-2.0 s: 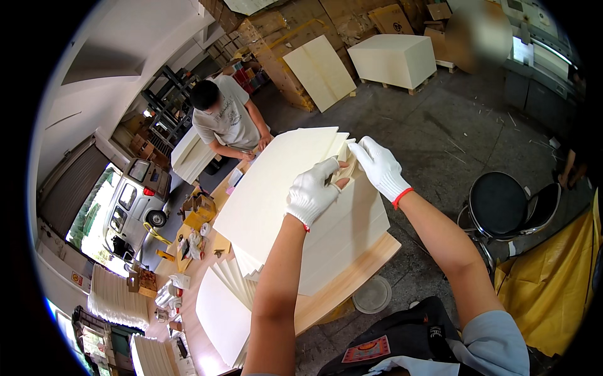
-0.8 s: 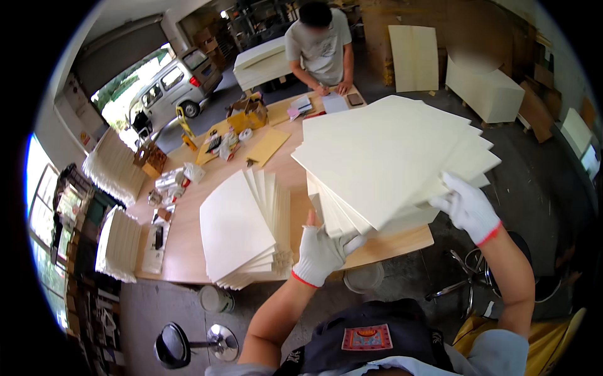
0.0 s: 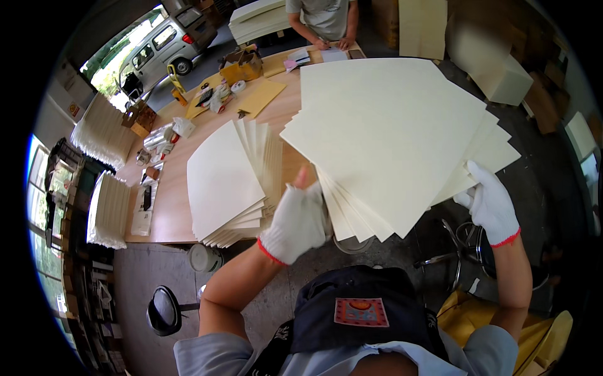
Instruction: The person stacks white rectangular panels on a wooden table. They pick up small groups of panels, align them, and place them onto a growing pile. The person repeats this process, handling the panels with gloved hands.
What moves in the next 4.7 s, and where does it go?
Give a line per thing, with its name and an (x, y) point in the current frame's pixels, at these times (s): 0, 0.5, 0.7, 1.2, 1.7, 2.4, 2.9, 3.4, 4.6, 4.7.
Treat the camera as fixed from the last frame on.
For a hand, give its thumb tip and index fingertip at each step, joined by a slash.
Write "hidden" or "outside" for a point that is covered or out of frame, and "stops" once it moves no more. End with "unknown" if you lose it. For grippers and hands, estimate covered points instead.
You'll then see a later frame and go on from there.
fanned bunch of white panels: (391, 141) (397, 132) (384, 123) (245, 99) (217, 176) (220, 169) stops
fanned bunch of white panels: hidden hidden hidden (381, 114) (381, 114) (381, 114) (390, 100) (392, 99) (386, 82) (382, 81)
left hand: (305, 167)/(350, 173) (330, 132)/(331, 137) (319, 119)/(320, 119) (188, 144)/(205, 134) (221, 211)/(220, 210) (254, 241)/(236, 228) (314, 161)/(315, 136) (305, 142)/(300, 115) (433, 108)/(439, 103) (434, 108)/(443, 104)
right hand: (472, 162)/(460, 156) (438, 209)/(419, 219) (446, 186)/(431, 189) (370, 207)/(361, 222) (323, 251)/(324, 259) (417, 200)/(416, 171) (471, 139)/(478, 133) (474, 137)/(484, 137) (458, 90)/(465, 100) (466, 86)/(462, 101)

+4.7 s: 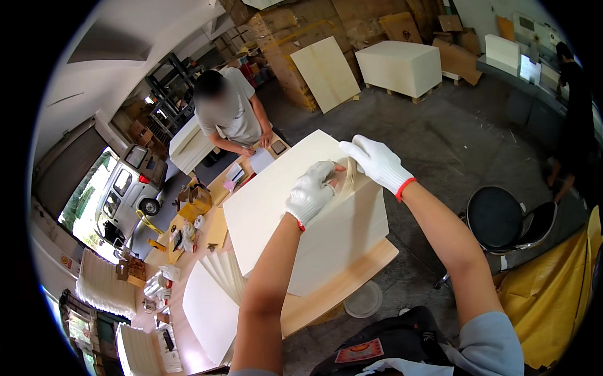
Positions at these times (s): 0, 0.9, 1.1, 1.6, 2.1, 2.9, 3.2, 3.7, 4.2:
left hand: (333, 182)/(339, 171) (342, 186)/(339, 170) (343, 186)/(342, 168) (339, 183)/(341, 172) (344, 186)/(342, 174) (341, 179)/(344, 161) (343, 177)/(344, 163) (344, 184)/(342, 166) (346, 187)/(346, 171)
right hand: (344, 144)/(355, 154) (355, 144)/(359, 157) (356, 143)/(359, 158) (355, 144)/(360, 159) (356, 145)/(360, 157) (360, 174)/(380, 170) (352, 155)/(361, 156) (360, 148)/(363, 163) (360, 148)/(362, 161)

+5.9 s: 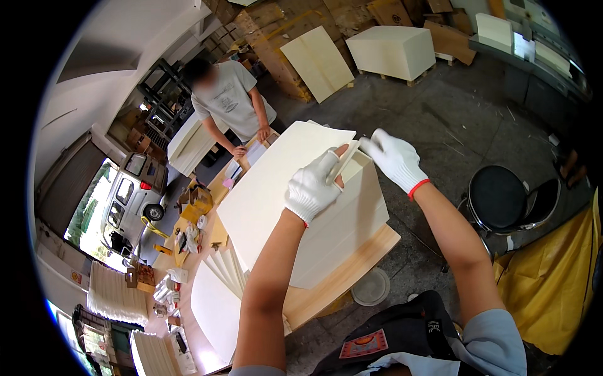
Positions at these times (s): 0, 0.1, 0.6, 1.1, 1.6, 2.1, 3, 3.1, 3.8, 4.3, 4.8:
right hand: (360, 142)/(376, 150) (354, 160)/(374, 158) (347, 137)/(354, 150) (350, 137)/(355, 150) (351, 138)/(356, 148) (352, 138)/(356, 147) (355, 136)/(362, 148) (361, 134)/(371, 146) (348, 139)/(355, 149) stops

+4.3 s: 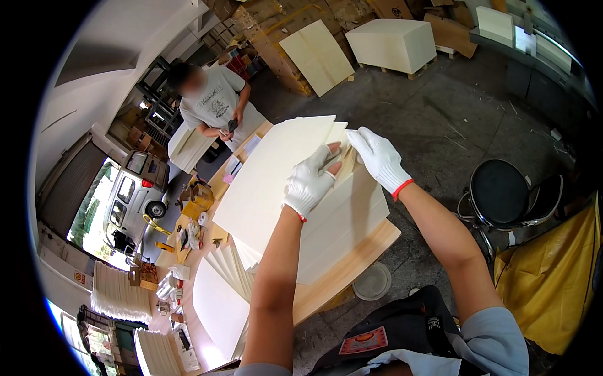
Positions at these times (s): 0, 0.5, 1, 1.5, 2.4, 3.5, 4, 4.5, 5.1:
fanned bunch of white panels: (269, 175) (270, 175) (270, 175) (270, 175) (273, 186) (176, 301) (210, 307) (216, 304) (216, 304)
fanned bunch of white panels: hidden hidden hidden hidden hidden (293, 187) (293, 187) (293, 187) (275, 179)
left hand: (337, 167)/(336, 149) (339, 170)/(339, 154) (341, 170)/(340, 155) (338, 166)/(339, 152) (310, 261)/(313, 253) (219, 339)/(214, 334) (234, 333)/(235, 331) (298, 336)/(291, 323) (327, 170)/(327, 163)
right hand: (350, 134)/(354, 143) (350, 134)/(352, 140) (350, 135)/(352, 139) (349, 136)/(356, 145) (317, 171)/(318, 178) (227, 313)/(239, 307) (240, 305)/(253, 308) (354, 243)/(360, 249) (345, 152)/(367, 146)

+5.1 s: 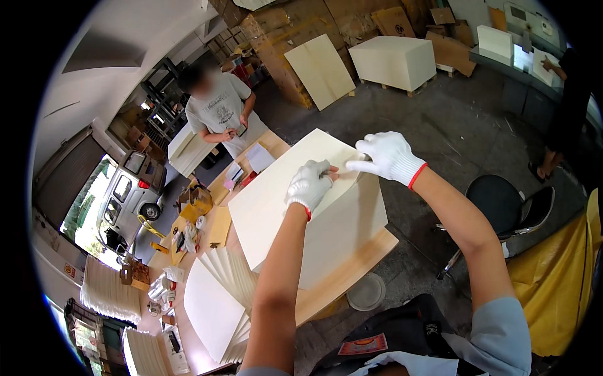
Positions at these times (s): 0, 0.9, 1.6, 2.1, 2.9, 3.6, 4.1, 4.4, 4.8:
left hand: (332, 177)/(333, 170) (337, 176)/(337, 158) (335, 174)/(339, 158) (337, 174)/(339, 163) (344, 182)/(348, 166) (343, 177)/(343, 162) (343, 177)/(342, 162) (347, 180)/(347, 164) (342, 175)/(345, 162)
right hand: (352, 160)/(371, 155) (352, 142)/(357, 155) (352, 142)/(358, 155) (352, 142)/(358, 155) (360, 145)/(373, 153) (354, 149)/(362, 159) stops

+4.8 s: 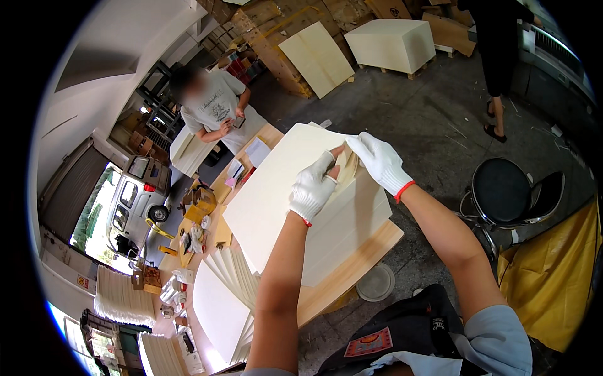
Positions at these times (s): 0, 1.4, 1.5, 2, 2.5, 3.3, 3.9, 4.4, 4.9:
left hand: (337, 170)/(341, 156) (343, 179)/(348, 158) (339, 178)/(346, 157) (339, 166)/(339, 152) (343, 172)/(340, 158) (338, 169)/(342, 157) (344, 171)/(344, 158) (345, 179)/(347, 161) (340, 176)/(342, 161)
right hand: (351, 138)/(360, 151) (361, 136)/(371, 148) (366, 141)/(380, 151) (351, 150)/(363, 150) (354, 140)/(358, 152) (354, 141)/(356, 148) (353, 141)/(357, 149) (356, 140)/(362, 151) (361, 166)/(375, 161)

